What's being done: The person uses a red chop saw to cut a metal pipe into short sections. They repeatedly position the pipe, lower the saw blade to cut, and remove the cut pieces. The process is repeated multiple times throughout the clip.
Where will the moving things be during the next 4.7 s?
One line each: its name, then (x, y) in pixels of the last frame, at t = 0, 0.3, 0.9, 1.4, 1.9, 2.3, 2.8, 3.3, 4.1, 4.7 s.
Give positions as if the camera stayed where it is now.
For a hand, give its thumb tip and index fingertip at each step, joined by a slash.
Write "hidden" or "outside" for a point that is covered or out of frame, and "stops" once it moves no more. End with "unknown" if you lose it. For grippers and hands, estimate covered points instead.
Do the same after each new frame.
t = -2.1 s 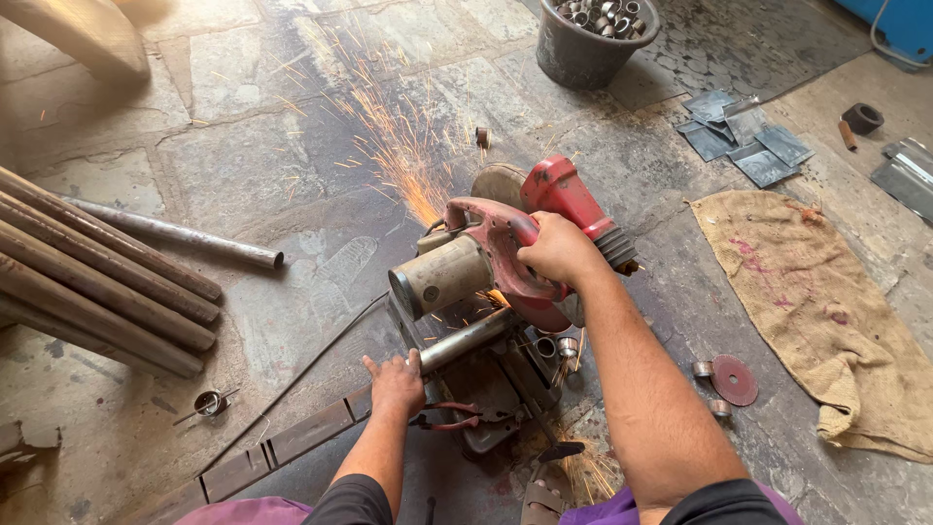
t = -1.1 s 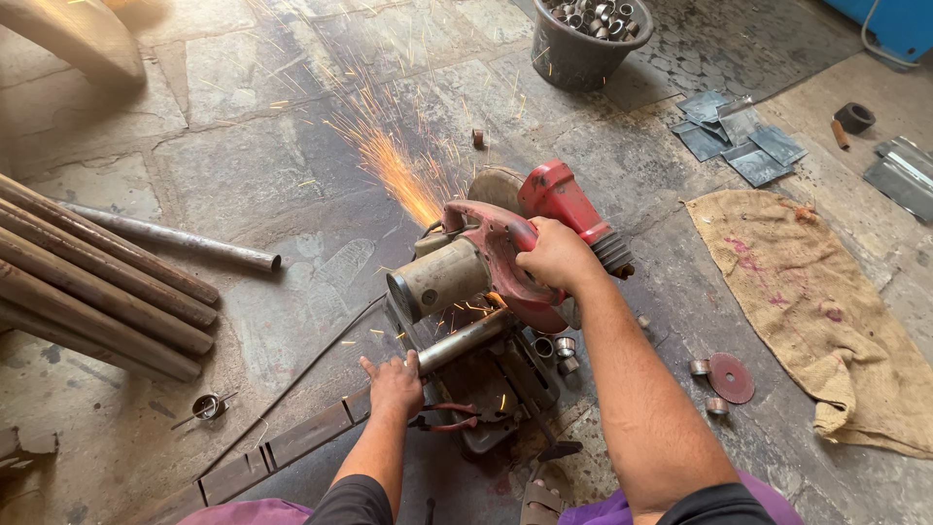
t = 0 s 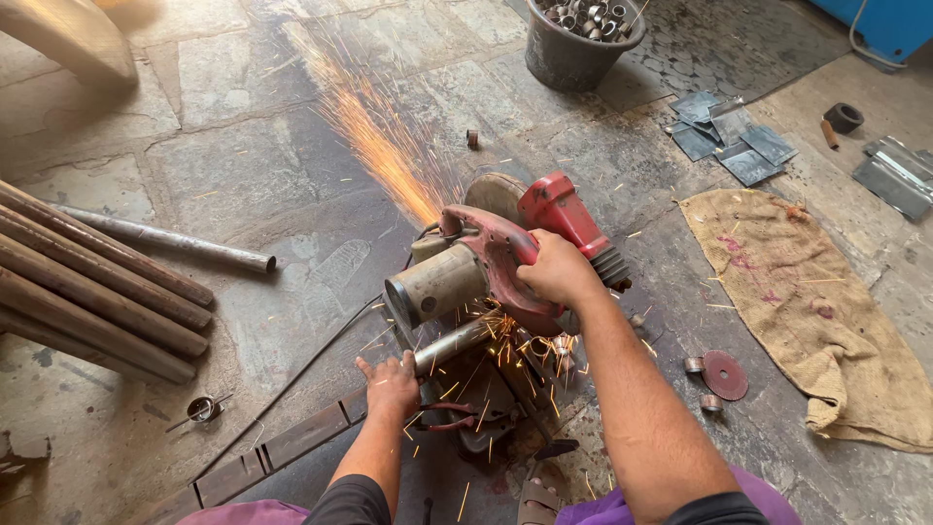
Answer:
red chop saw: (503, 262) (505, 266) (505, 272) (507, 274) (508, 277) (509, 280) (510, 282) (510, 282) (500, 245) (491, 230)
short shiny steel pipe: (453, 344) (452, 344) (452, 345) (452, 344) (451, 344) (450, 344) (451, 344) (450, 343) (454, 344) (503, 396)
left hand: (407, 377)/(405, 351) (407, 376)/(406, 351) (404, 379)/(406, 352) (405, 375)/(406, 349) (406, 375)/(406, 350) (404, 375)/(406, 350) (406, 373)/(407, 349) (405, 372)/(406, 348) (406, 380)/(407, 349) (461, 417)/(457, 375)
right hand: (524, 274)/(522, 246) (526, 278)/(522, 250) (528, 285)/(526, 254) (530, 292)/(531, 262) (532, 299)/(531, 268) (532, 303)/(532, 270) (532, 308)/(533, 274) (533, 309)/(533, 275) (515, 246)/(513, 236) (494, 216)/(493, 210)

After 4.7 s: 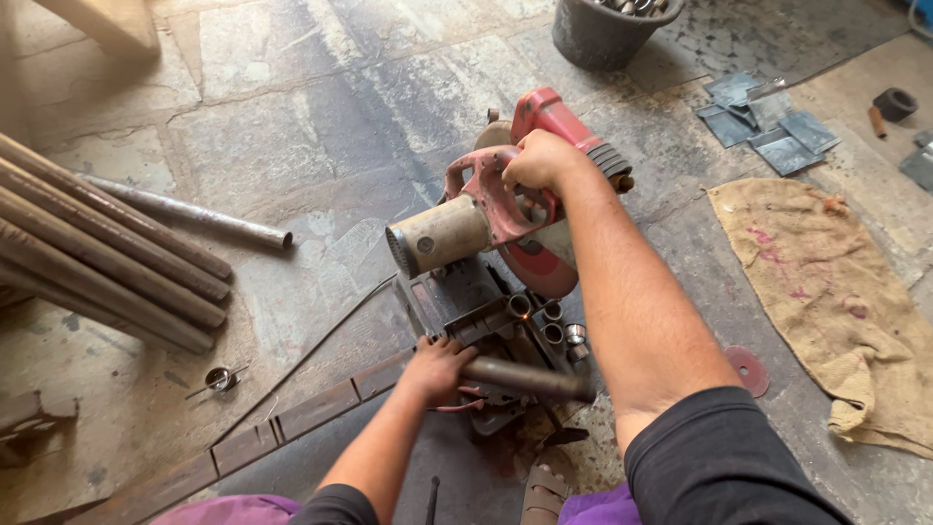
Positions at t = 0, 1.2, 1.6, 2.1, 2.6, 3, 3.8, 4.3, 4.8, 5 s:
red chop saw: (507, 201) (507, 204) (506, 206) (504, 208) (507, 223) (507, 231) stops
short shiny steel pipe: (513, 376) (468, 331) stops
left hand: (470, 394)/(467, 353) (419, 372)/(420, 337) (430, 362)/(422, 332) (435, 357)/(429, 329) stops
right hand: (511, 186)/(510, 180) (513, 191)/(509, 183) (513, 193)/(510, 188) (514, 198)/(513, 194) (518, 217)/(519, 214) (524, 233)/(522, 222) stops

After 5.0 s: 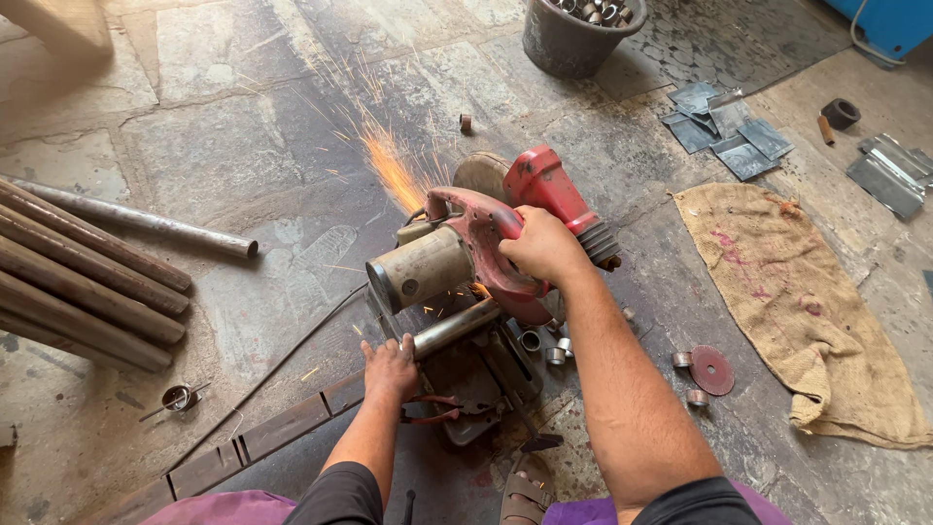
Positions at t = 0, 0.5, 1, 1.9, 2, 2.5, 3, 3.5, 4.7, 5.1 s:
red chop saw: (488, 245) (489, 246) (488, 247) (490, 255) (490, 256) (492, 258) (492, 260) (495, 262) (496, 269) (498, 270)
right hand: (507, 248)/(504, 231) (507, 250)/(507, 231) (506, 254)/(506, 231) (511, 265)/(511, 238) (511, 266)/(510, 237) (513, 272)/(512, 242) (515, 275)/(515, 246) (517, 280)/(518, 251) (521, 293)/(523, 261) (521, 295)/(526, 263)

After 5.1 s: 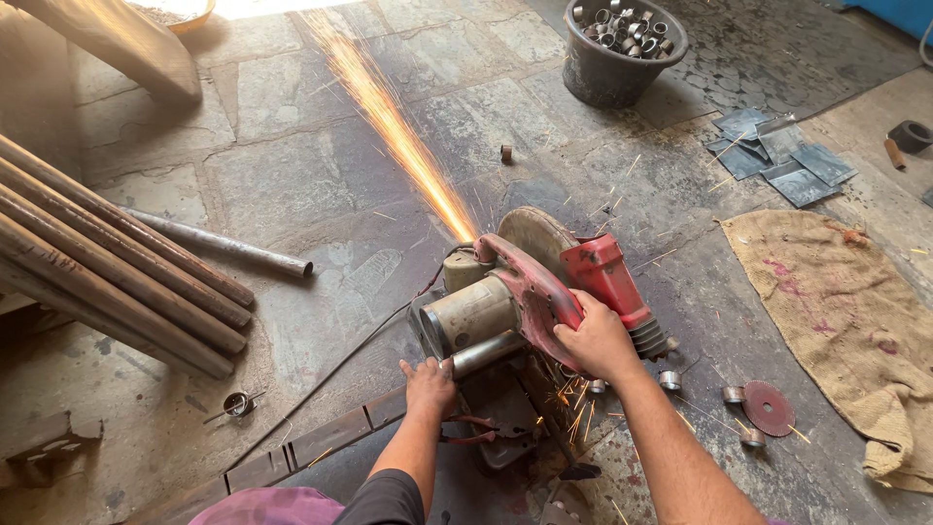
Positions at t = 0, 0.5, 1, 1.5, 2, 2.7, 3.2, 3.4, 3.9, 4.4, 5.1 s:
red chop saw: (534, 302) (534, 301) (536, 300) (537, 304) (527, 258) (513, 247) (512, 249) (511, 252) (512, 256) (517, 271) (521, 284)
short shiny steel pipe: (483, 354) (483, 353) (485, 352) (484, 356) (496, 363) (453, 347) (489, 366) (495, 365) (486, 366) stops
left hand: (444, 375)/(448, 361) (445, 375)/(448, 363) (447, 374)/(449, 363) (444, 379)/(446, 364) (464, 398)/(455, 365) (431, 387)/(419, 355) (457, 400)/(451, 365) (462, 399)/(456, 366) (452, 401)/(438, 376) stops
right hand: (557, 327)/(562, 295) (560, 328)/(564, 295) (561, 327)/(566, 296) (558, 328)/(560, 298) (530, 243)/(531, 241) (516, 230)/(524, 228) (513, 233)/(520, 229) (513, 236)/(517, 231) (513, 242)/(517, 235) (525, 264)/(526, 262) (531, 284)/(531, 276)

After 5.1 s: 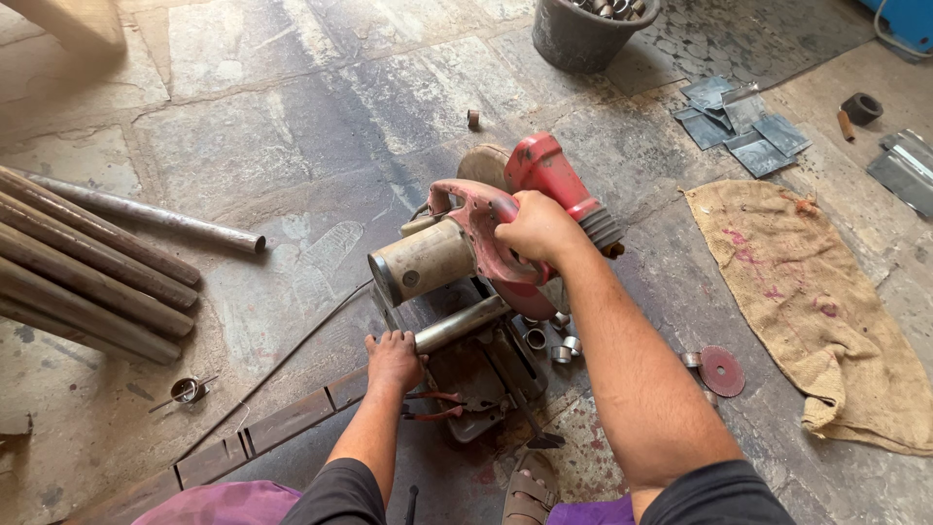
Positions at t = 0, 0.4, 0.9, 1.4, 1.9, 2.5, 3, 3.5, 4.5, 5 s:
red chop saw: (493, 235) (494, 238) (494, 237) (496, 239) (495, 239) (494, 240) (496, 241) (498, 244) (500, 251) (501, 255)
right hand: (503, 234)/(502, 227) (506, 238)/(506, 230) (507, 239)/(507, 225) (510, 241)/(511, 224) (509, 242)/(509, 223) (509, 242)/(511, 222) (511, 247)/(513, 226) (512, 249)/(514, 226) (515, 260)/(517, 237) (516, 267)/(519, 241)

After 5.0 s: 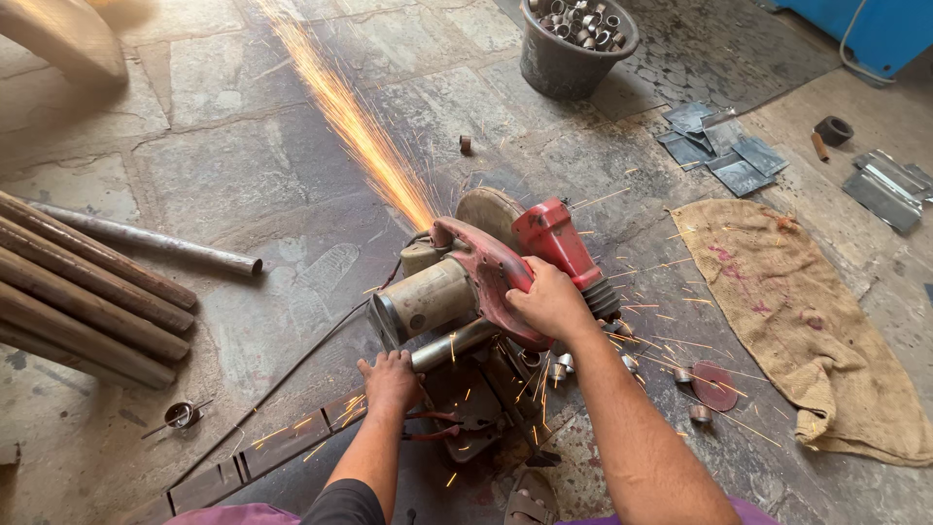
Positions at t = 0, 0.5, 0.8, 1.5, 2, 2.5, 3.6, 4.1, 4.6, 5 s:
red chop saw: (496, 281) (496, 284) (496, 284) (500, 286) (502, 288) (501, 290) (504, 292) (483, 246) stops
short shiny steel pipe: (446, 347) (448, 344) (448, 344) (447, 343) (446, 344) (447, 345) (449, 346) (454, 353) (481, 381) (464, 354)
left hand: (422, 378)/(405, 356) (422, 377)/(406, 355) (423, 376)/(408, 354) (424, 374)/(410, 352) (423, 375)/(411, 357) (424, 375)/(411, 358) (424, 377)/(410, 359) (425, 382)/(414, 354) (450, 402)/(443, 372) (435, 383)/(421, 356)
right hand: (511, 294)/(513, 267) (514, 298)/(516, 271) (515, 302)/(520, 273) (517, 307)/(523, 279) (517, 311)/(523, 283) (518, 312)/(525, 284) (521, 317)/(523, 289) (485, 232)/(488, 227) stops

